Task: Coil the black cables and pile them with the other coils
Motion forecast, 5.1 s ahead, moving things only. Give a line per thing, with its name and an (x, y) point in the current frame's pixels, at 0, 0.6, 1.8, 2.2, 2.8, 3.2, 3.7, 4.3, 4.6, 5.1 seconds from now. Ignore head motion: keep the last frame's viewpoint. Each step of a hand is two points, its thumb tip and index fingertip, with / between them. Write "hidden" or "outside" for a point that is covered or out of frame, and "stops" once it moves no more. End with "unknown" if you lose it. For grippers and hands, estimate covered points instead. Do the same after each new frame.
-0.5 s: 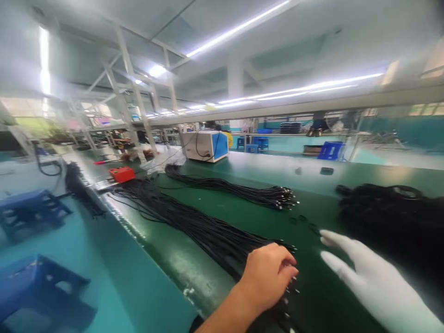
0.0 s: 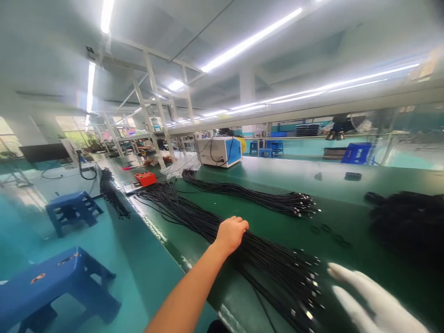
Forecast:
black cable: (236, 259) (346, 302) outside outside outside outside outside outside (392, 329) outside
left hand: (249, 229)/(250, 228) (334, 283)/(344, 280) unknown

